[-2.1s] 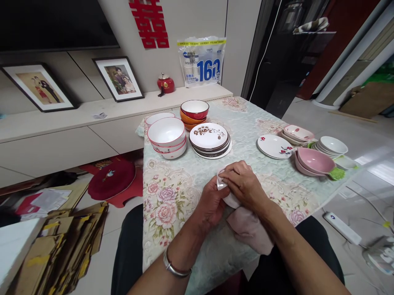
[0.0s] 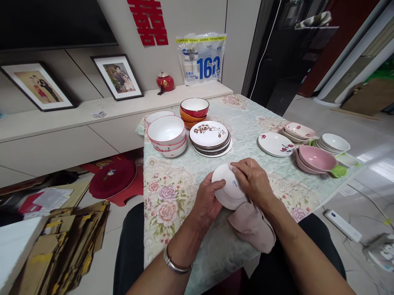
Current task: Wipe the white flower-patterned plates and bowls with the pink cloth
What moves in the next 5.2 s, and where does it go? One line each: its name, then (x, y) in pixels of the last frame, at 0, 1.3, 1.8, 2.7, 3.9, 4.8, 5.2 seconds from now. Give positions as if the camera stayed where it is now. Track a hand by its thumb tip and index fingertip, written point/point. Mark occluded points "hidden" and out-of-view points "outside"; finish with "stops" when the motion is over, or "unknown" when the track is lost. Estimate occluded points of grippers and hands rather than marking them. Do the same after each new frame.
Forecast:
small white plate with red flowers: (230, 187) (226, 183) (229, 188) (219, 181) (225, 186) stops
left hand: (229, 181)/(226, 169) (228, 177)/(226, 167) (231, 179)/(229, 170) (218, 173)/(217, 166) (226, 177)/(227, 169) (221, 170)/(226, 170) (221, 170)/(226, 171)
right hand: (235, 169)/(229, 166) (236, 168)/(231, 166) (234, 169)/(232, 169) (231, 173)/(232, 175) (233, 171)/(230, 170) (227, 176)/(224, 178) (232, 177)/(228, 178)

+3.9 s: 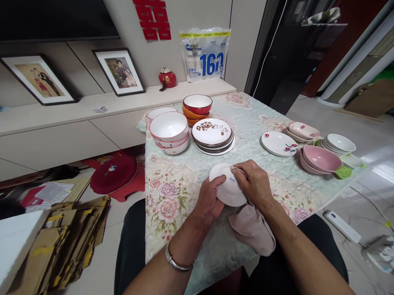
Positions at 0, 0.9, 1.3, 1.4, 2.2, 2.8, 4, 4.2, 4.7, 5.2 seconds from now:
left hand: (230, 175)/(229, 167) (225, 168)/(228, 168) (224, 168)/(229, 169) (223, 168)/(229, 170) (226, 169)/(232, 169) (224, 169)/(231, 169) (225, 170)/(231, 171) (226, 170)/(231, 171) (227, 171)/(231, 171) (228, 172)/(232, 173)
right hand: (236, 169)/(233, 168) (229, 174)/(226, 176) (235, 176)/(231, 177) (233, 178)/(229, 178) (233, 172)/(230, 173) (237, 172)/(232, 172) (240, 185)/(239, 188) (233, 181)/(230, 182) (234, 183)/(232, 186) (235, 180)/(233, 183)

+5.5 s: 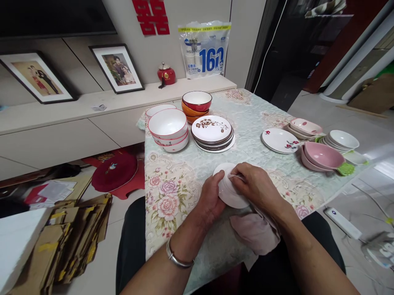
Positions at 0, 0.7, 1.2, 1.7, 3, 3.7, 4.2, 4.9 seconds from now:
left hand: (228, 170)/(232, 171) (228, 171)/(231, 173) (228, 171)/(231, 172) (229, 171)/(231, 173) (218, 164)/(230, 167) (219, 164)/(230, 166) (222, 168)/(226, 164) (219, 168)/(220, 163)
right hand: (236, 177)/(233, 179) (236, 177)/(234, 180) (236, 176)/(234, 178) (233, 180)/(231, 182) (229, 183)/(227, 185) (231, 182)/(229, 185) (241, 168)/(240, 168) (240, 167)/(239, 168)

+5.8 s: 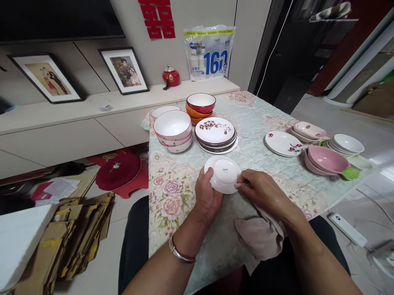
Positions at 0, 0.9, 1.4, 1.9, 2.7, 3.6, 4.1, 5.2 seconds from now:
small white plate with red flowers: (223, 175) (234, 188) (234, 189) (235, 191) (236, 191) (236, 191) (237, 192) (238, 188)
left hand: (215, 167)/(213, 160) (223, 168)/(227, 171) (223, 166)/(229, 170) (224, 167)/(228, 172) (233, 178)/(232, 174) (232, 176)/(229, 175) (226, 165)/(232, 173) (245, 183)/(242, 171)
right hand: (240, 184)/(238, 186) (235, 169)/(231, 170) (234, 169)/(230, 170) (233, 170)/(229, 172) (237, 169)/(234, 170) (238, 169)/(235, 170) (235, 171)/(231, 173) (235, 169)/(230, 171)

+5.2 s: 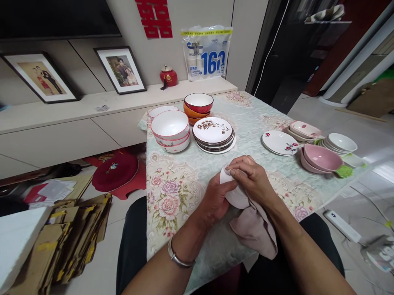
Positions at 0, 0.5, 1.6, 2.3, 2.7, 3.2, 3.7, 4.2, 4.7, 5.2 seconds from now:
small white plate with red flowers: (236, 187) (230, 172) (234, 177) (235, 191) (234, 191) (233, 182) (235, 193) (234, 199) (221, 172) (236, 172)
pink cloth: (254, 228) (253, 219) (254, 220) (255, 230) (254, 229) (254, 224) (254, 229) (255, 232) (253, 219) (254, 223)
left hand: (243, 182)/(239, 171) (233, 173)/(225, 158) (234, 180)/(231, 162) (241, 193)/(240, 175) (239, 193)/(238, 172) (237, 183)/(232, 167) (235, 192)/(234, 174) (237, 193)/(235, 175) (221, 173)/(214, 158) (231, 189)/(252, 175)
right hand: (232, 169)/(228, 171) (244, 160)/(242, 160) (244, 160)/(242, 159) (233, 172)/(224, 171) (232, 170)/(228, 171) (241, 164)/(238, 164) (234, 170)/(229, 171) (228, 174)/(222, 178) (249, 161)/(245, 160) (253, 161)/(252, 172)

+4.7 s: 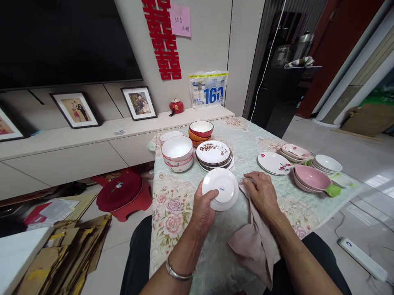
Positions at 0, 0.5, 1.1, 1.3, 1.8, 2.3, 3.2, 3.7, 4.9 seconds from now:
small white plate with red flowers: (220, 189) (233, 190) (240, 187) (243, 188) (247, 182) (266, 161) (276, 161) (279, 160) (274, 160)
pink cloth: (255, 240) (254, 243) (252, 239) (252, 239) (252, 239) (252, 239) (252, 239) (252, 239) (250, 233)
left hand: (220, 191)/(214, 177) (230, 207)/(247, 192) (219, 197)/(215, 177) (222, 186)/(225, 184) (237, 187)/(231, 186) (256, 168)/(253, 164) (263, 154)/(260, 157) (268, 158)/(264, 162) (229, 187)/(226, 185)
right hand: (246, 180)/(242, 179) (247, 180)/(248, 190) (250, 182)/(245, 178) (252, 181)/(246, 177) (261, 178)/(254, 181) (260, 189)/(258, 191) (257, 192)/(258, 195) (256, 192)/(258, 195) (228, 150)/(234, 158)

